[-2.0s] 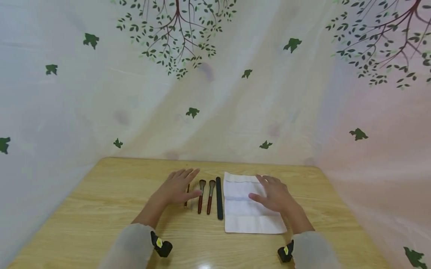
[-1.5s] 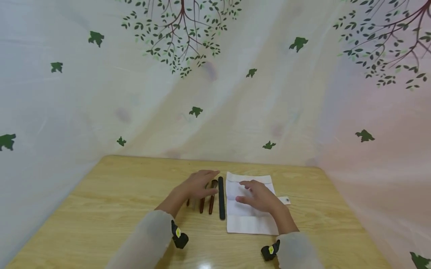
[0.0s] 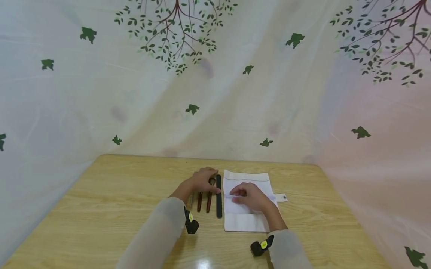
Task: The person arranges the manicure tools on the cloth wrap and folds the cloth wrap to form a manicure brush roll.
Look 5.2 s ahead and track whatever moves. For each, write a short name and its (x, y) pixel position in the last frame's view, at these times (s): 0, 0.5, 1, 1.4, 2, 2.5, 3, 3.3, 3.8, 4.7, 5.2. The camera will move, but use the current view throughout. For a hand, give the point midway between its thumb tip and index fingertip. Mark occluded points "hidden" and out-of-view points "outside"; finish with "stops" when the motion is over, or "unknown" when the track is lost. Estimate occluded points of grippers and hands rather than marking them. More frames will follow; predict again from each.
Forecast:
black nail file: (219, 197) (219, 197) (220, 196) (219, 196) (221, 190) (221, 175) (223, 169) (225, 169) (226, 171) (226, 174) (228, 178)
left hand: (220, 180) (221, 181) (221, 181) (220, 181) (223, 170) (224, 154) (222, 148) (224, 148) (225, 151) (226, 155) (228, 159)

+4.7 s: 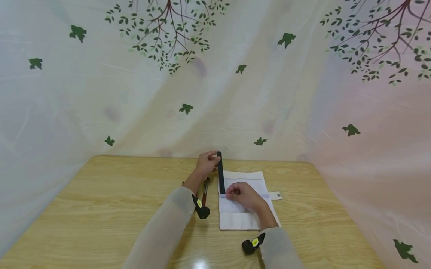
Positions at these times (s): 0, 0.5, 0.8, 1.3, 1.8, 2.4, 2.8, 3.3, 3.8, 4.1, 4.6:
black nail file: (221, 173) (223, 178) (223, 179) (222, 180) (223, 184) (223, 186) (223, 188) (223, 189) (223, 192) stops
left hand: (220, 154) (223, 158) (223, 160) (223, 162) (223, 164) (223, 165) (223, 166) (223, 168) (224, 170) stops

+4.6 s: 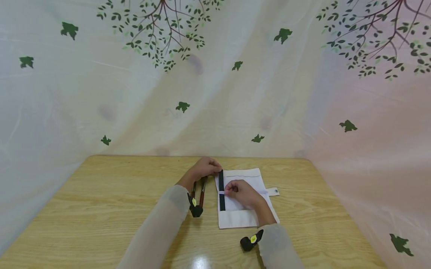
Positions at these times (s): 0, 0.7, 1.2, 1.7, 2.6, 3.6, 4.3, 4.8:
left hand: (222, 169) (222, 172) (221, 175) (222, 176) (222, 176) (212, 167) (205, 177) (209, 188)
right hand: (226, 193) (226, 192) (226, 192) (230, 190) (235, 195) stops

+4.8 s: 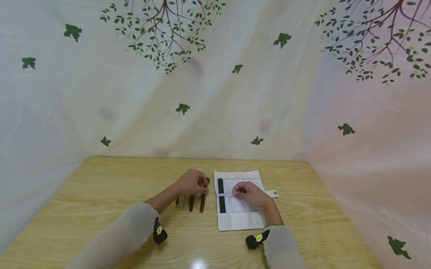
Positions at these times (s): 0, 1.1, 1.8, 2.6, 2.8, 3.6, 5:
red-handled brush: (204, 195) (205, 192) (210, 179) (227, 171) (228, 173) (228, 179) (231, 191)
left hand: (208, 190) (211, 186) (215, 172) (227, 165) (228, 166) (229, 167) (231, 176)

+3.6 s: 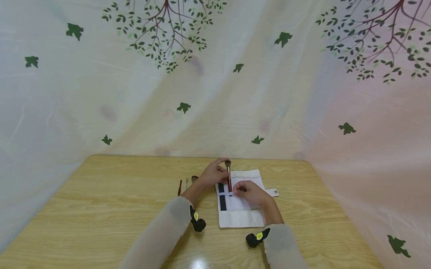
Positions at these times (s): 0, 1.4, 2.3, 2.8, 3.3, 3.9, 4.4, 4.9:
red-handled brush: (229, 178) (231, 190) (233, 197) stops
left hand: (230, 166) (232, 176) (233, 183) (233, 182) (233, 183) (233, 183) (233, 182) (230, 175)
right hand: (235, 193) (235, 193) (235, 193) (242, 193) stops

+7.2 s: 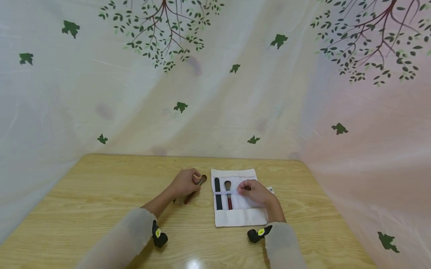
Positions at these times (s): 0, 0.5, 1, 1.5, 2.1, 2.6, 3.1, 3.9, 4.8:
red-handled brush: (196, 189) (200, 183) (209, 175) (223, 172) (231, 173) (233, 175) (233, 177) (235, 182) (237, 186)
left hand: (202, 182) (206, 177) (214, 168) (225, 164) (232, 165) (232, 167) (232, 165) (236, 172) (237, 175)

